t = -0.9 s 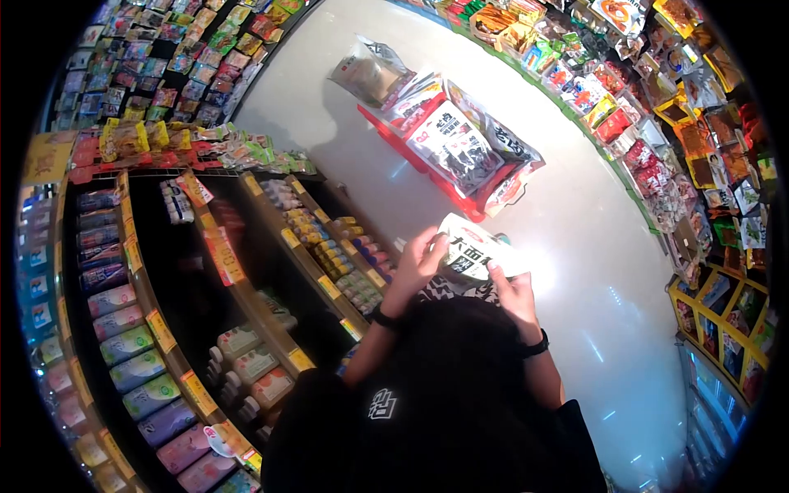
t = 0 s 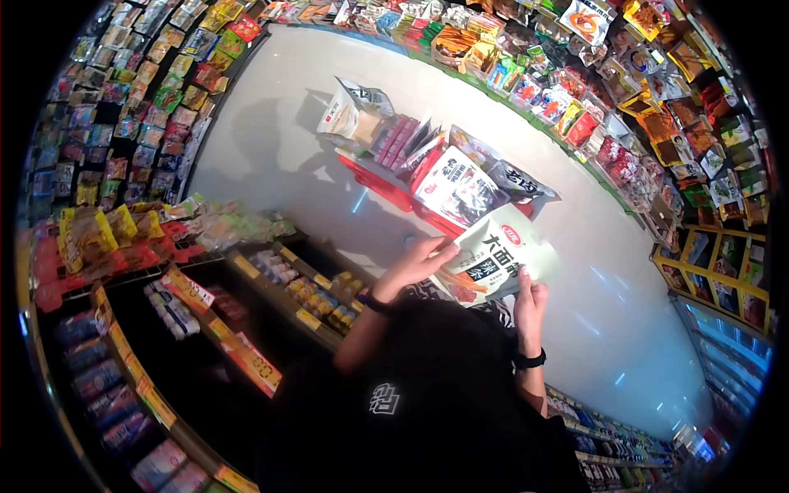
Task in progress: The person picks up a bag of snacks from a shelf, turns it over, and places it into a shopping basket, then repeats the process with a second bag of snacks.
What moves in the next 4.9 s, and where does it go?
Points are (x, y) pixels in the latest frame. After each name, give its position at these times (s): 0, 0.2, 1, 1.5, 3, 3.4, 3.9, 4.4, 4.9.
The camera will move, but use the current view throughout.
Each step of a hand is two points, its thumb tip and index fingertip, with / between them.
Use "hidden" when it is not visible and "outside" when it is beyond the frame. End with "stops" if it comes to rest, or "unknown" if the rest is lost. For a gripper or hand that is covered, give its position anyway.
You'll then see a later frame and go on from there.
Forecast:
pale green snack bag with black characters: (493, 255) (469, 254) (421, 255) (451, 281) (341, 196) (365, 193) (390, 188) (365, 171) (350, 142)
left hand: (458, 245)/(452, 246) (435, 236)/(427, 239) (409, 248)/(410, 237) (431, 268)/(424, 270) (342, 184)/(341, 180) (358, 189)/(364, 178) (384, 205)/(386, 175) (349, 184)/(361, 164) (343, 154)/(357, 131)
right hand: (522, 267)/(511, 267) (502, 266)/(489, 268) (453, 272)/(450, 261) (477, 300)/(474, 279) (354, 218)/(352, 203) (377, 219)/(373, 206) (393, 217)/(392, 205) (353, 191)/(357, 182) (350, 155)/(354, 148)

